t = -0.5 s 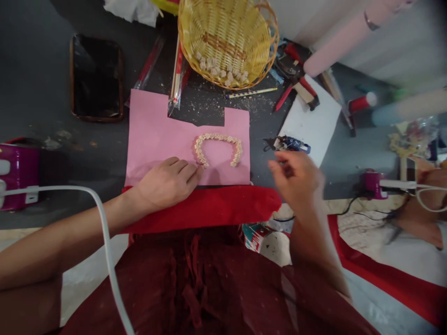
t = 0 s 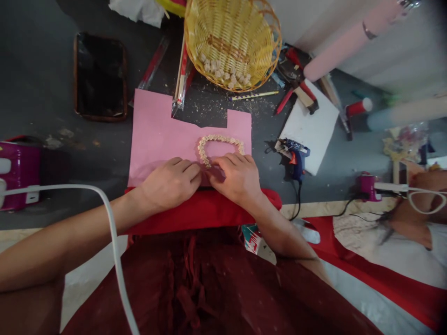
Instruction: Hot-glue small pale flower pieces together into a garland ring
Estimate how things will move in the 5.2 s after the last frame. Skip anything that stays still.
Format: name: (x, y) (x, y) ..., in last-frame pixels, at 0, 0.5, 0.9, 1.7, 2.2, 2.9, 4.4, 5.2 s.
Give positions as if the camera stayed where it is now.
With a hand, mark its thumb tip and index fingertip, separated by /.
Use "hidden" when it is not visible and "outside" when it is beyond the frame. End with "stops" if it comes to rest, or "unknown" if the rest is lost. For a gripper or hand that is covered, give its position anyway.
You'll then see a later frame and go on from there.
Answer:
right hand: (209, 171)/(213, 165) (209, 168)/(211, 166) (209, 169)/(214, 165) (212, 167)/(213, 168) (213, 169)/(215, 167) (212, 167)/(216, 168) (219, 178)/(209, 171) (217, 179)/(209, 174)

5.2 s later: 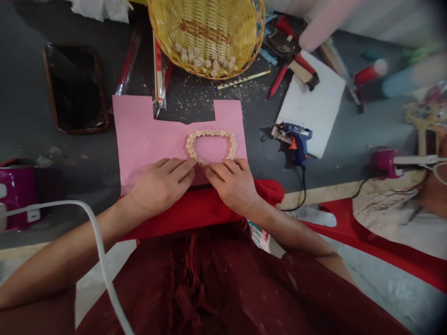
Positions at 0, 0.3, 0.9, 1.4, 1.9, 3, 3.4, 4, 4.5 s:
left hand: (186, 178)/(193, 174) (187, 177)/(192, 171) (197, 159)/(199, 153) (199, 160)/(199, 157) (197, 158)/(199, 157) (198, 158)/(199, 157) (197, 158)/(199, 158) (196, 158)/(198, 157) (184, 181)/(191, 178)
right hand: (210, 177)/(202, 172) (213, 177)/(203, 168) (203, 168)/(207, 164) (201, 166)/(203, 165) (200, 166)/(203, 164) (202, 166)/(204, 165) (203, 165)/(203, 166) (203, 167)/(204, 164) (220, 186)/(213, 183)

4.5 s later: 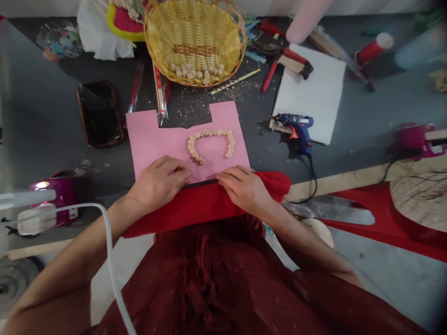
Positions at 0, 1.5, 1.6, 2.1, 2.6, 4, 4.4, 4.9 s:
left hand: (187, 178)/(194, 175) (197, 181)/(202, 167) (197, 180)/(202, 165) (198, 181)/(200, 163) (187, 172)/(198, 160) (184, 170)/(196, 164) (179, 161)/(192, 150) (189, 136)/(189, 138)
right hand: (221, 180)/(215, 178) (223, 180)/(216, 177) (223, 180)/(216, 177) (223, 180)/(216, 178) (223, 180)/(216, 178) (206, 163)/(207, 166) (206, 164)/(206, 165) (243, 169)/(238, 163)

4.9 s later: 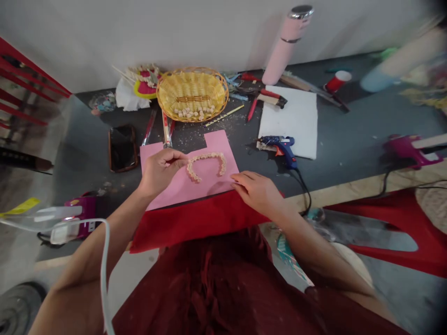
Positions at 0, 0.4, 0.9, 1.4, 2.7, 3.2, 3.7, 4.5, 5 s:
small pale flower piece: hidden hidden (200, 114) (213, 151) (220, 177) stops
left hand: (185, 159)/(186, 160) (195, 117)/(198, 113) (202, 117)/(198, 119) (211, 154)/(213, 153) (222, 177)/(217, 178) (221, 177)/(219, 178) (219, 175)/(215, 178) stops
right hand: (234, 184)/(230, 180) (275, 177)/(272, 170) (278, 181)/(274, 174) (271, 184)/(264, 176) (252, 187)/(246, 184) (252, 186)/(245, 184) (252, 186)/(247, 183) (245, 179)/(238, 175) (281, 172)/(276, 164)

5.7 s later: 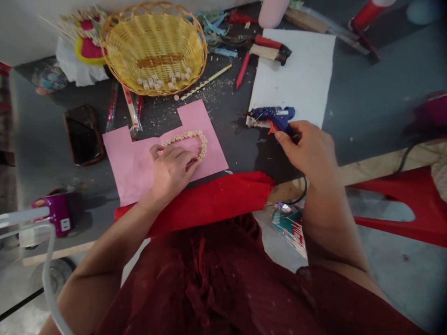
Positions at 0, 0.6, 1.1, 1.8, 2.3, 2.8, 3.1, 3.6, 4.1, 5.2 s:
blue hot glue gun: (277, 117) (269, 123) (244, 144) (234, 152) (235, 152) (256, 140) (279, 113) (276, 119) stops
left hand: (199, 160)/(195, 161) (198, 159)/(196, 163) (197, 160)/(195, 164) (197, 159)/(194, 164) (197, 159)/(195, 164) (198, 160)/(196, 162) (198, 160)/(196, 162) (194, 160)/(195, 162) (192, 159)/(194, 162) (158, 171)/(163, 170)
right hand: (278, 136)/(285, 129) (275, 138)/(278, 132) (243, 162)/(239, 155) (234, 166)/(231, 161) (234, 167)/(230, 159) (253, 150)/(247, 150) (279, 117)/(277, 130) (225, 142)/(214, 135) (208, 151)/(198, 150) (214, 165)/(202, 165)

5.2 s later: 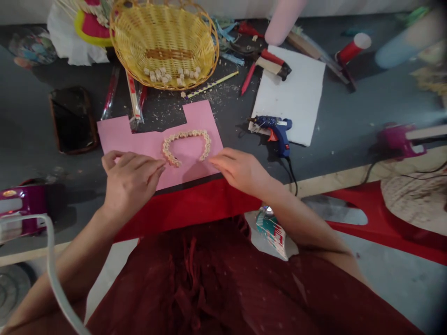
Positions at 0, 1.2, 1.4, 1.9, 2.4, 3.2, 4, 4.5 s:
pink notched sheet: (157, 151) (157, 151) (157, 151) (157, 151) (155, 156) (144, 164) stops
left hand: (162, 167)/(166, 166) (171, 209)/(190, 199) (163, 204)/(176, 191) (161, 200)/(164, 183) (162, 201)/(165, 182) (151, 208)/(148, 184) (152, 206)/(152, 185) (152, 206)/(152, 186)
right hand: (218, 165)/(206, 164) (189, 198)/(191, 204) (203, 180)/(203, 186) (200, 156)/(199, 157) (214, 129)/(201, 122) (237, 118)/(227, 119) (228, 165)/(214, 154) (216, 129)/(206, 118)

